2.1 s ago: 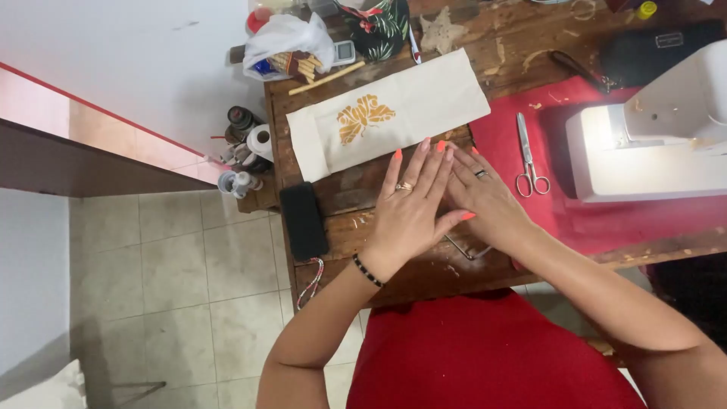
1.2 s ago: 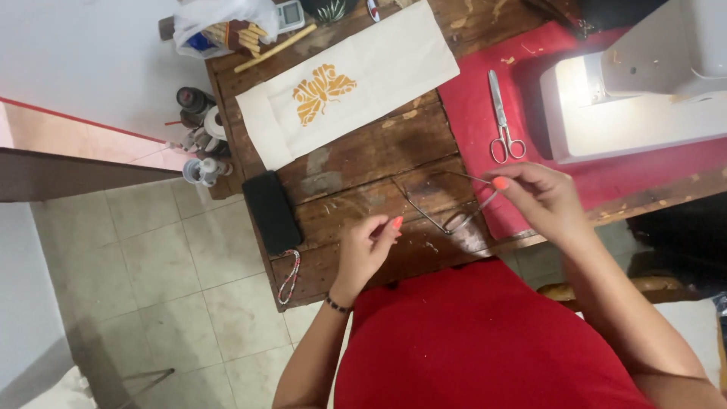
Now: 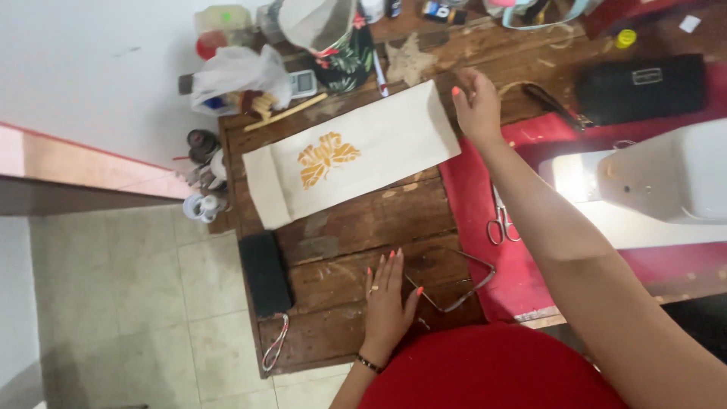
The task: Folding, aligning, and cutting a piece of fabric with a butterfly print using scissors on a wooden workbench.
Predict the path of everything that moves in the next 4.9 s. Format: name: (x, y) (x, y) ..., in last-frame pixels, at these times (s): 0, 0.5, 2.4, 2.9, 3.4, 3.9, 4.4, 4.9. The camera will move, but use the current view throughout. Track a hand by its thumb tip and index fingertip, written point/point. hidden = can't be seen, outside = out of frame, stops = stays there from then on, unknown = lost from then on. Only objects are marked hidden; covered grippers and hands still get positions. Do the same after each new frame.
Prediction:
cream fabric with butterfly print: (352, 155) (352, 155) (352, 155) (352, 155) (352, 155) (351, 158) (385, 146) (368, 201)
left hand: (420, 289)/(401, 254) (411, 276)/(406, 252) outside unknown
right hand: (460, 89)/(462, 71) (509, 61)/(523, 46) unknown

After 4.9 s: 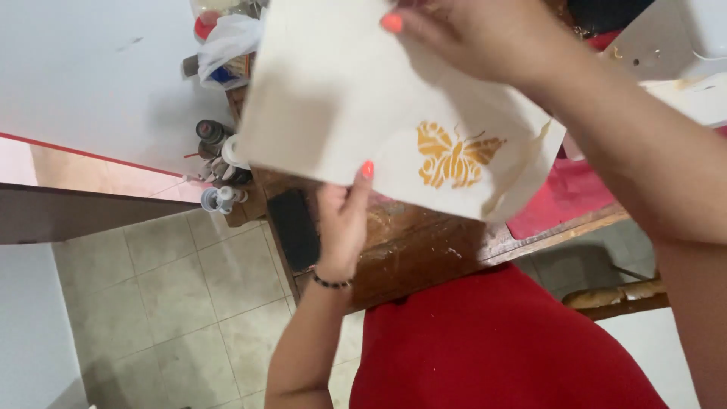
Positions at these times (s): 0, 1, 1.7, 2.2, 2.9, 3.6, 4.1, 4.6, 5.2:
cream fabric with butterfly print: (392, 114) (422, 200) (421, 205) (395, 183) (365, 171) (436, 131) (390, 155) (392, 118) (392, 118)
floral fabric pouch with white lining: (332, 13) (332, 13) (332, 13) (332, 13) (332, 13) (332, 13) (332, 13) outside (425, 166)
left hand: (370, 173)/(378, 167) (328, 200)/(317, 196) (307, 224)/(319, 222) (262, 186)/(264, 181) (196, 192)/(202, 202) (352, 225)/(343, 197) (369, 241)/(362, 224) (335, 213)/(333, 190) (358, 179)/(393, 169)

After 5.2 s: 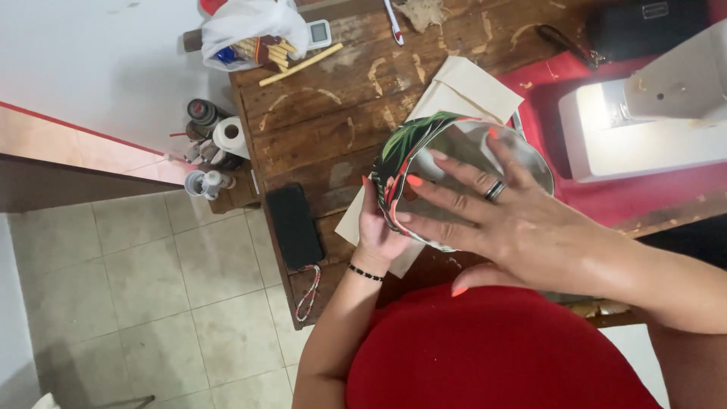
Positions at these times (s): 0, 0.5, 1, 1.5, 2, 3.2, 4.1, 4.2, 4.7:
floral fabric pouch with white lining: (449, 176) (442, 196) (433, 220) (447, 243) (472, 210) (478, 181) (482, 230) (470, 243) (496, 244)
left hand: (366, 179)/(404, 172) (365, 202)/(386, 167) (416, 225)/(412, 197) (442, 235)/(441, 235) (438, 189)/(448, 189) (404, 172)/(401, 185) (434, 214)/(436, 210) (432, 208)/(440, 209) (424, 209)/(433, 193)
right hand: (454, 293)/(403, 226) (479, 176)/(469, 146) (467, 208)/(449, 202) (455, 214)/(441, 196) (482, 243)/(464, 235) (565, 204)/(521, 179) (506, 199)/(490, 196) (506, 202)/(488, 199) (506, 199)/(481, 197)

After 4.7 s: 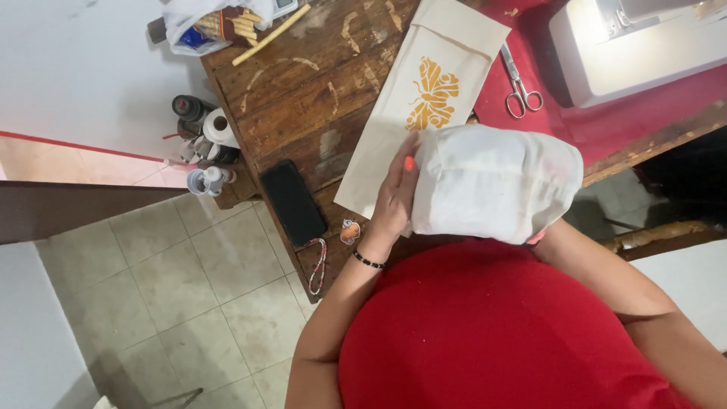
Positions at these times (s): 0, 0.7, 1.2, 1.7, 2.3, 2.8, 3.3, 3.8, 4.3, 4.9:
floral fabric pouch with white lining: (492, 184) (462, 191) (438, 186) (439, 178) (490, 202) (490, 206) (496, 196) (501, 184) (437, 153) (451, 160)
left hand: (409, 158)/(420, 143) (394, 193)/(408, 194) (368, 200)/(379, 187) (378, 191)/(378, 174) (461, 228)/(468, 206) (439, 216)/(451, 185) (463, 238)/(467, 198) (448, 212)/(452, 204) (419, 206)/(409, 175) (414, 150)/(407, 169)
right hand: (498, 137)/(472, 140) (506, 156)/(467, 166) (502, 168)/(487, 166) (483, 191)/(475, 181) (526, 178)/(515, 187) (539, 183)/(527, 188) (536, 187)/(523, 189) (514, 169)/(498, 170) (502, 134)/(503, 123) (480, 151)/(498, 124)

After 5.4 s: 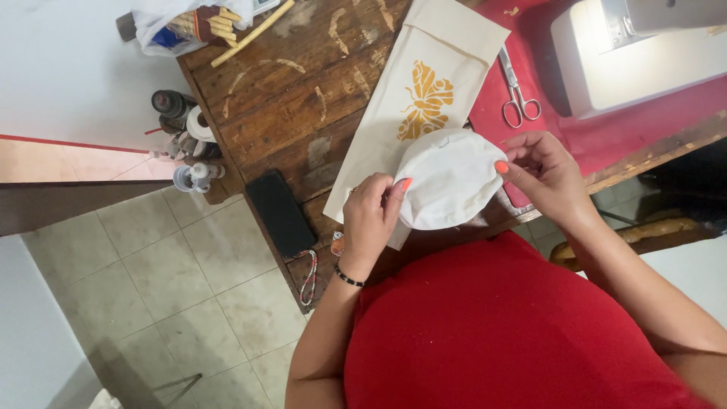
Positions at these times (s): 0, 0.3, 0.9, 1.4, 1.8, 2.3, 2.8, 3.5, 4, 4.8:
cream fabric with butterfly print: (416, 117) (416, 117) (416, 117) (416, 117) (416, 117) (416, 117) (416, 117) (409, 122) (423, 152) (420, 181)
floral fabric pouch with white lining: (450, 178) (445, 155) (446, 150) (443, 155) (436, 148) (391, 115) (284, 61) stops
left hand: (405, 183)/(391, 193) (419, 208)/(407, 207) (431, 192)/(420, 196) (392, 126)/(385, 130) (388, 129)/(385, 130) (337, 110)/(337, 110) (322, 144)/(321, 144) (316, 214)/(317, 216) (328, 205)/(319, 209) (437, 200)/(397, 157)
right hand: (501, 168)/(512, 142) (513, 160)/(520, 153) (513, 146)/(522, 134) (502, 100)/(508, 86) (496, 97)/(503, 83) (509, 99)/(510, 91) (474, 135)/(471, 127) (488, 32)/(517, 38) (529, 92)/(536, 98) (511, 131)/(530, 124)

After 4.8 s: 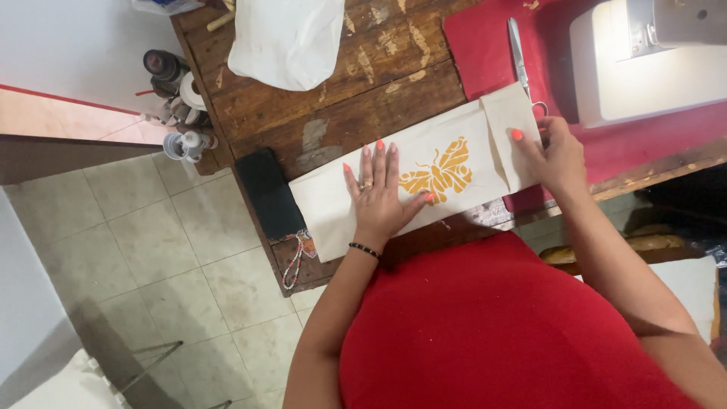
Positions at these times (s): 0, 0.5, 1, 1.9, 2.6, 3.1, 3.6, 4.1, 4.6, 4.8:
cream fabric with butterfly print: (416, 175) (431, 125) (430, 121) (419, 122) (400, 130) (403, 128) (413, 142) (414, 145) (409, 154) (402, 148)
left hand: (431, 197)/(395, 148) (374, 132)/(368, 125) (378, 153)/(384, 125) (384, 182)/(370, 174) (371, 167)/(367, 173) (381, 174)/(370, 170) (374, 190)/(365, 191) (372, 189)/(358, 185) (344, 181)/(348, 161) (333, 157)/(337, 141)
right hand: (515, 133)/(535, 127) (502, 28)/(517, 9) (448, 156)/(466, 137) (476, 164)/(474, 146) (448, 120)/(449, 109) (459, 147)/(459, 122) (457, 185)/(457, 181) (440, 195)/(438, 177) (453, 109)/(465, 79) (448, 110)/(464, 97)

